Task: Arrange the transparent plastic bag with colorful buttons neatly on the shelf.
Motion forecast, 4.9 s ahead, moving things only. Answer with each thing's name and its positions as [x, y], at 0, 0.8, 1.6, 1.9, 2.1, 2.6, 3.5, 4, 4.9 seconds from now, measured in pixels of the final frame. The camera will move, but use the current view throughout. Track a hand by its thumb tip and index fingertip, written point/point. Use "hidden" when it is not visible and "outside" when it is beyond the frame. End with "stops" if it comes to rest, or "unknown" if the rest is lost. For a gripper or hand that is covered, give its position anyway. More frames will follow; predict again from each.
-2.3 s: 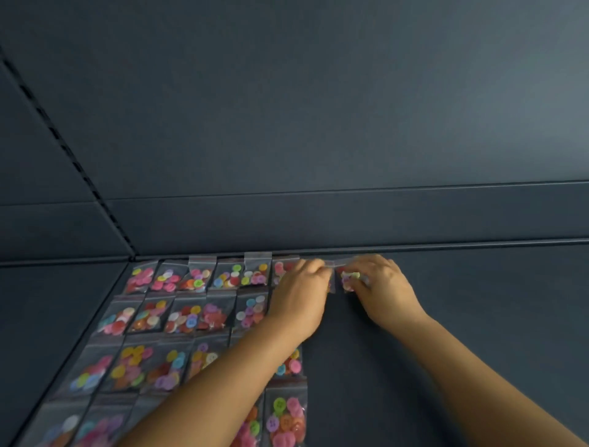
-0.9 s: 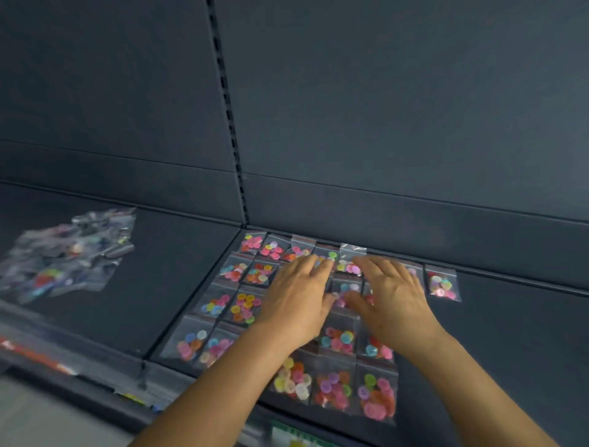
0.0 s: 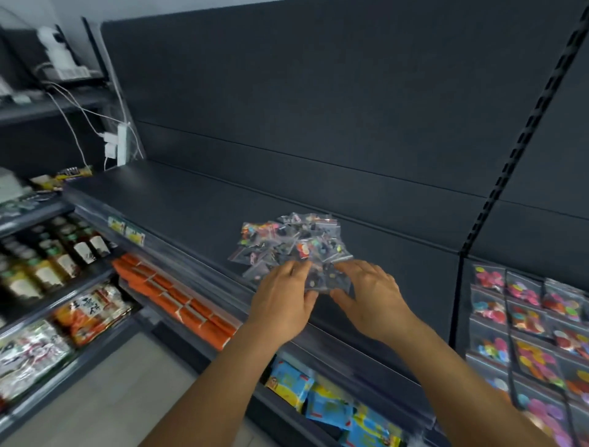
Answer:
clear bag of colorful buttons: [250, 231] [257, 224] [251, 221] [247, 204] [259, 199] [364, 224] outside outside outside
clear bag of colorful buttons: [268, 228] [268, 228] [267, 224] [271, 206] [285, 201] [401, 247] outside outside outside
left hand: [316, 286]/[311, 253] [254, 234]/[258, 237] [261, 230]/[257, 227] [256, 215]/[252, 207] [274, 210]/[276, 203] [378, 233]/[378, 237] outside outside outside
right hand: [330, 287]/[332, 259] [300, 234]/[296, 235] [269, 226]/[273, 222] [271, 211]/[275, 207] [283, 207]/[292, 194] [391, 254]/[410, 236] outside outside outside

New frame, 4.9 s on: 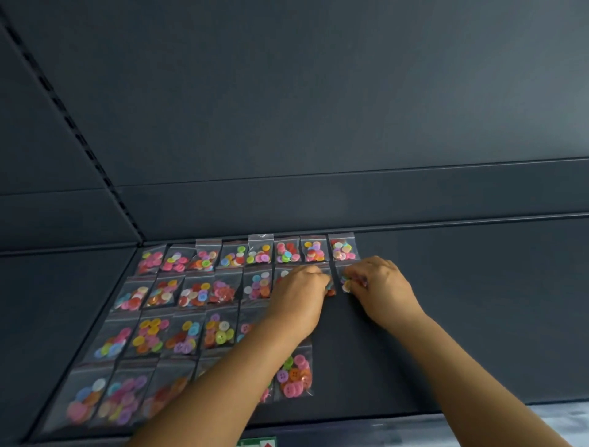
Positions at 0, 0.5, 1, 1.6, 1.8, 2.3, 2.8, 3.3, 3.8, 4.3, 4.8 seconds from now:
left hand: [319, 284]/[327, 278] [323, 286]/[328, 265] [211, 308]/[205, 271] outside outside outside outside outside outside outside outside
right hand: [351, 280]/[345, 277] [349, 280]/[340, 274] [219, 311]/[222, 269] outside outside outside outside outside outside outside outside

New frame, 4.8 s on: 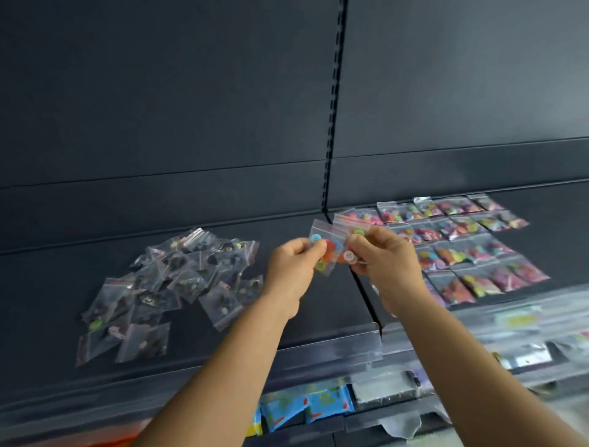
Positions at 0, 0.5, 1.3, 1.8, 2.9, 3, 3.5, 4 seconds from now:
clear bag of colorful buttons: [326, 247] [504, 238] [523, 236] [522, 245] stops
clear bag of colorful buttons: [352, 240] [533, 237] [554, 238] [540, 242] stops
left hand: [324, 241]/[327, 246] [510, 230]/[505, 231] [519, 227]/[519, 224] [528, 233]/[516, 216] [484, 244]/[459, 218] [460, 251]/[433, 224] [304, 301]/[275, 267] [172, 317]/[147, 293]
right hand: [349, 235]/[345, 240] [531, 237]/[537, 233] [569, 228]/[567, 228] [550, 237]/[539, 226] [493, 248]/[475, 217] [467, 256]/[450, 224] [315, 303]/[302, 264] [200, 299]/[184, 272]

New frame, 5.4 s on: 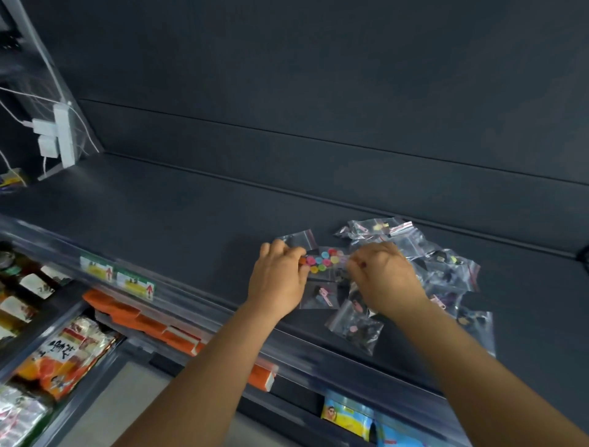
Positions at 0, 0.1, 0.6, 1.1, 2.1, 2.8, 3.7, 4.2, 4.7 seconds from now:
clear bag of colorful buttons: [315, 264] [316, 263] [317, 266] [340, 228] outside outside outside outside outside
clear bag of colorful buttons: [335, 259] [336, 259] [338, 255] [384, 233] outside outside outside outside outside
left hand: [305, 259]/[302, 243] [310, 261]/[306, 243] [315, 262]/[311, 261] [334, 233]/[339, 227] outside outside outside outside outside
right hand: [350, 257]/[356, 266] [343, 249]/[340, 246] [333, 259]/[331, 254] [377, 233]/[386, 236] outside outside outside outside outside

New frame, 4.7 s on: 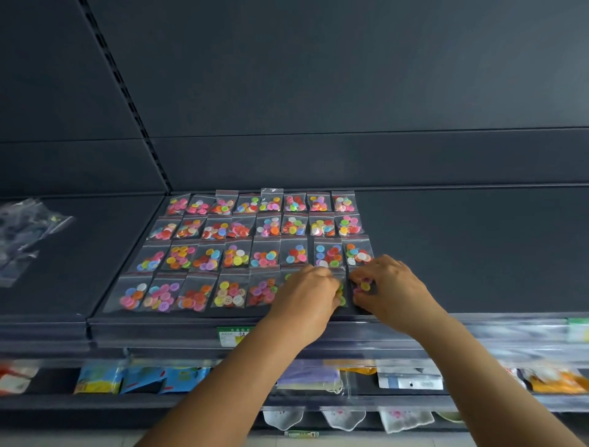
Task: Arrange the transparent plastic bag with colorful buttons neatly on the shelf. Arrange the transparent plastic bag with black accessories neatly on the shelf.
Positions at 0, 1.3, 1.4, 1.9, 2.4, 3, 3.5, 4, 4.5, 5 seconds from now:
clear bag of black accessories: hidden outside outside outside outside [55, 228] [255, 203] [375, 195] [424, 195] [431, 200]
clear bag of black accessories: hidden hidden outside [29, 271] [22, 269] [99, 207] [277, 197] [405, 189] [451, 194] [454, 203]
left hand: [339, 290]/[335, 281] outside outside outside outside [67, 230]/[68, 219] [260, 205]/[263, 205] [374, 189]/[376, 191] [416, 189]/[422, 186] [424, 189]/[418, 181]
right hand: [354, 290]/[349, 279] outside/[8, 237] outside [14, 271]/[36, 250] [15, 259]/[14, 249] [105, 219]/[94, 212] [275, 194]/[274, 204] [409, 184]/[404, 186] [463, 192]/[459, 201] [467, 193]/[467, 181]

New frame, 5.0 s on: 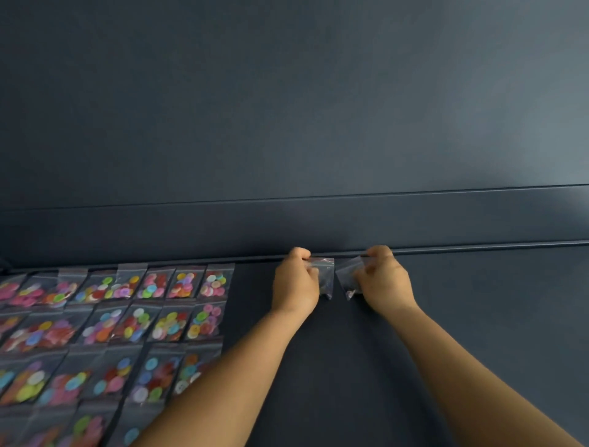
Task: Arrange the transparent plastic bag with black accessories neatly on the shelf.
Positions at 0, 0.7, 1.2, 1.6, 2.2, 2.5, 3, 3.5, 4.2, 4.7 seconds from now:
left hand: [311, 265]/[308, 252] [334, 300]/[328, 265] [343, 294]/[332, 263] [345, 297]/[334, 264] [227, 323]/[213, 274] [12, 421]/outside outside outside outside outside
right hand: [363, 268]/[367, 250] [346, 283]/[340, 268] [354, 286]/[344, 265] [353, 288]/[344, 263] [240, 323]/[241, 277] [34, 410]/[45, 343] outside outside outside outside

